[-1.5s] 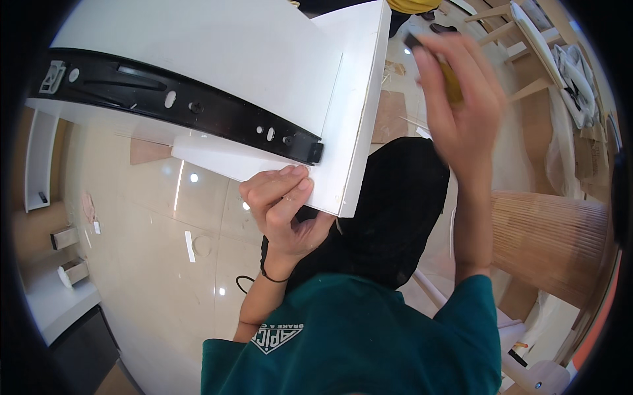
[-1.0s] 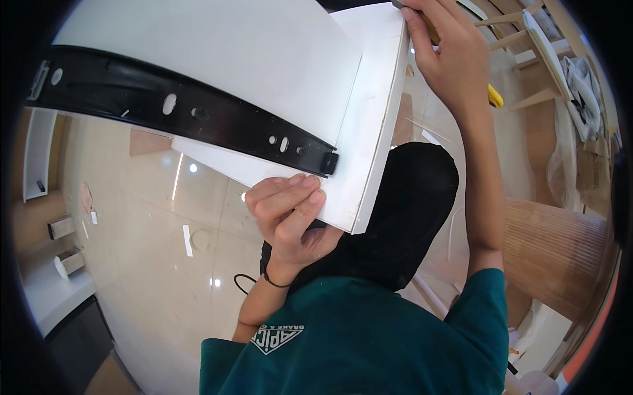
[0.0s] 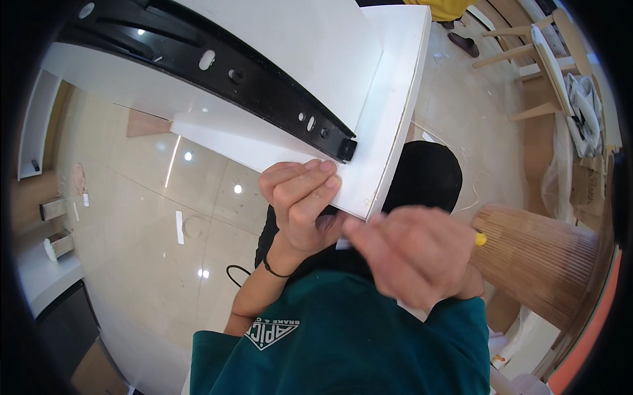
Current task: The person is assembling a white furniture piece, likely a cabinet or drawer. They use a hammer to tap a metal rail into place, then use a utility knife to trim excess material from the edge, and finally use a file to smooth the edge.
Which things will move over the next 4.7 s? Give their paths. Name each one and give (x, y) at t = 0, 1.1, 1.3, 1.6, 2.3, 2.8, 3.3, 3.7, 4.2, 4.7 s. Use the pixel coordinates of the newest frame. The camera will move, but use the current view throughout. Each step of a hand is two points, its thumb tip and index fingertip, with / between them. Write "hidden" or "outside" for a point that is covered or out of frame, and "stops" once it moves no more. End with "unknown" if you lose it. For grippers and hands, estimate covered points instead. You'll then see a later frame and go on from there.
white drawer with black slide rail: (272, 77) (267, 91) (269, 92) (265, 93) (271, 73) (268, 74) (268, 79) (268, 89) (267, 79) (267, 87)
yellow utility knife: (413, 241) (465, 66) (457, 113) (466, 108) (484, 98) (460, 37) (462, 40) (460, 42) (470, 39) (462, 36)
left hand: (357, 194)/(338, 181) (368, 201)/(352, 188) (370, 202)/(355, 185) (368, 203)/(351, 183) (369, 203)/(383, 206) (364, 210)/(373, 208) (371, 214)/(379, 215) (372, 215)/(382, 218) (372, 214)/(379, 212) (370, 218)/(382, 217)
right hand: (380, 231)/(361, 218) (434, 30)/(427, 22) (427, 82)/(417, 66) (409, 157)/(394, 138) (467, 70)/(465, 56) (437, 7)/(437, 3) (438, 8)/(439, 3) (438, 8)/(437, 3) (441, 2)/(443, 2) (437, 7)/(438, 3)

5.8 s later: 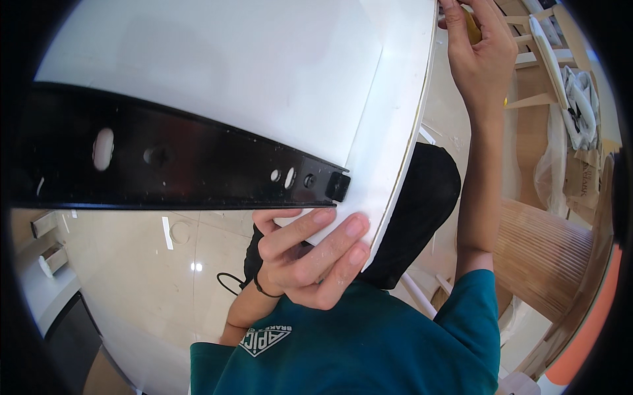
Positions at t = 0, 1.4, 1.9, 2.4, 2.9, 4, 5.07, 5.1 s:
white drawer with black slide rail: (242, 99) (249, 104) (249, 99) (252, 116) (251, 106) (246, 86) (248, 103) (244, 104)
yellow utility knife: (475, 38) (474, 54) (480, 38) (478, 56) (488, 70) (468, 140) (426, 254) (428, 247)
left hand: (356, 238)/(362, 251) (355, 239)/(357, 253) (353, 238)/(357, 248) (346, 249)/(352, 268) (353, 242)/(353, 253) (345, 230)/(349, 240) (346, 241)/(337, 252) (348, 244)/(336, 255)
right hand: (455, 1)/outside (448, 16)/(445, 7) (449, 2)/outside (451, 13)/(444, 3) (457, 31)/(448, 12) (427, 108)/(417, 87) (400, 227)/(374, 221) (397, 234)/(371, 231)

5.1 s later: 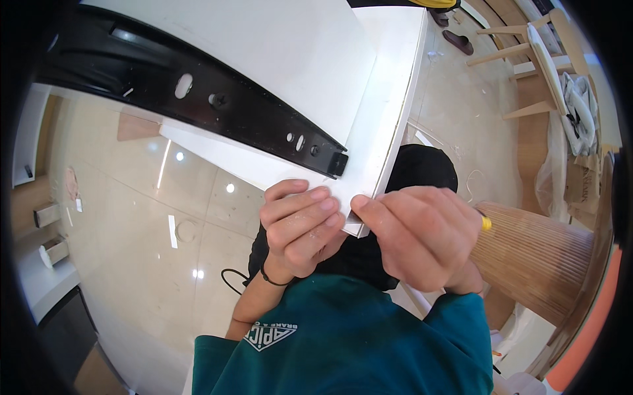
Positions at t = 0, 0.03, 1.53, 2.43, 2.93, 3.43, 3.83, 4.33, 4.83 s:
white drawer with black slide rail: (262, 87) (259, 87) (252, 75) (255, 80) (258, 85) (258, 88) (259, 90) (261, 91) (270, 92)
yellow utility knife: (420, 219) (422, 212) hidden (441, 212) (421, 206) (423, 216) (423, 218) (417, 218) (422, 222)
left hand: (346, 215)/(337, 219) (348, 217)/(336, 221) (352, 205)/(323, 205) (369, 206)/(370, 202) (384, 229)/(328, 204) (380, 227)/(332, 199) (353, 209)/(332, 203) (348, 212)/(318, 209) (353, 214)/(322, 212)
right hand: (395, 196)/(370, 184) (394, 204)/(367, 193) (401, 107)/(392, 90) (421, 206)/(457, 182) (416, 166)/(404, 167) (394, 168)/(393, 181) (390, 171)/(401, 184) (384, 173)/(398, 191) (386, 173)/(400, 193)

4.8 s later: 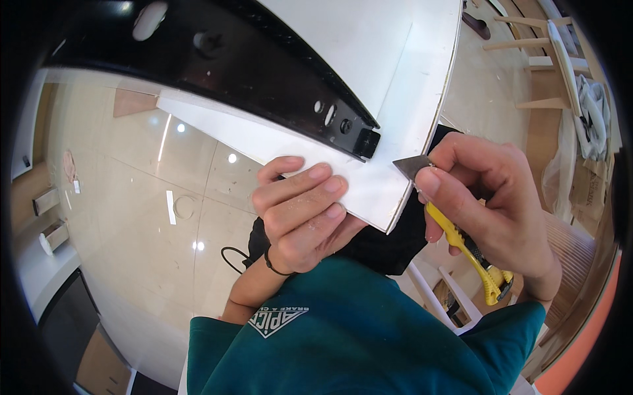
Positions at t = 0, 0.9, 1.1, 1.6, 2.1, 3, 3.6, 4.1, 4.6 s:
white drawer with black slide rail: (282, 64) (286, 65) (286, 66) (287, 65) (291, 66) (294, 69) (293, 70) (298, 70) (270, 67)
yellow utility knife: (455, 235) (447, 239) (447, 243) (445, 246) (446, 250) (441, 248) (441, 250) (441, 252) (451, 256)
left hand: (373, 212)/(341, 212) (373, 210)/(342, 210) (374, 208)/(340, 211) (374, 207)/(340, 210) (376, 209)/(341, 211) (378, 209)/(343, 209) (378, 210)/(342, 208) (379, 212)/(345, 210) (373, 202)/(349, 201)
right hand: (422, 175)/(432, 197) (420, 180)/(432, 202) (417, 189)/(433, 209) (414, 193)/(430, 213) (420, 196)/(432, 218) (417, 197)/(430, 214) (416, 198)/(429, 214) (418, 199)/(430, 219) (437, 206)/(440, 225)

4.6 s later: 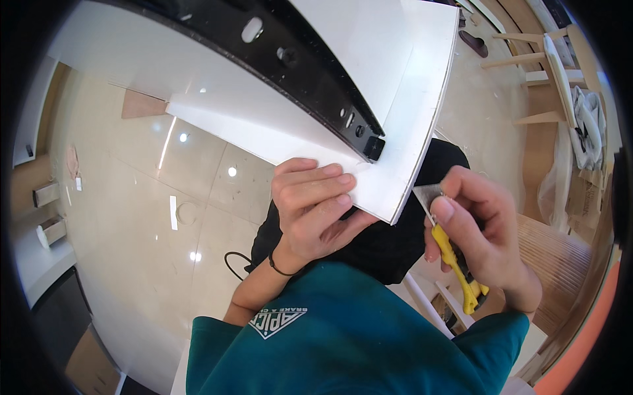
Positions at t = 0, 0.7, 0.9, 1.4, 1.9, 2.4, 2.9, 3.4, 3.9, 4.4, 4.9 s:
white drawer with black slide rail: (292, 79) (291, 67) (297, 69) (307, 80) (308, 80) (313, 81) (308, 80) (304, 80) (292, 60) (286, 56) (286, 55)
yellow utility knife: (449, 251) (436, 249) (436, 247) (437, 253) (436, 255) (436, 250) (429, 249) (466, 209) (471, 157) (456, 178) (432, 246)
left hand: (377, 206)/(357, 201) (378, 214)/(343, 206) (382, 213)/(351, 202) (379, 213)/(355, 204) (378, 213)/(355, 201) (380, 212)/(356, 201) (379, 211)/(353, 199) (380, 211)/(349, 198) (380, 213)/(346, 198) (372, 212)/(339, 198) (373, 211)/(340, 196)
right hand: (436, 205)/(438, 224) (413, 202)/(417, 224) (416, 198)/(422, 220) (418, 206)/(429, 231) (415, 208)/(425, 233) (417, 200)/(424, 225) (409, 199)/(417, 226) (485, 170)/(449, 179) (447, 142)/(465, 120) (429, 150)/(429, 129) (400, 227)/(402, 225)

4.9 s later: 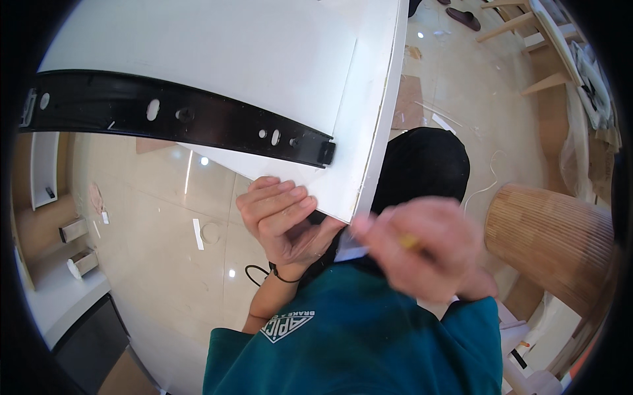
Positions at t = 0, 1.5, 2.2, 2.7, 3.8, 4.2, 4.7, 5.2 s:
yellow utility knife: (408, 242) (398, 253) (396, 249) (423, 160) (395, 243) (434, 134) (387, 254) (431, 97)
right hand: (377, 225)/(364, 224) (358, 254)/(335, 263) (359, 244)/(336, 247) (399, 143)/(382, 119) (359, 236)/(341, 233) (396, 127)/(382, 107) (351, 251)/(336, 251) (390, 67)/(382, 49)

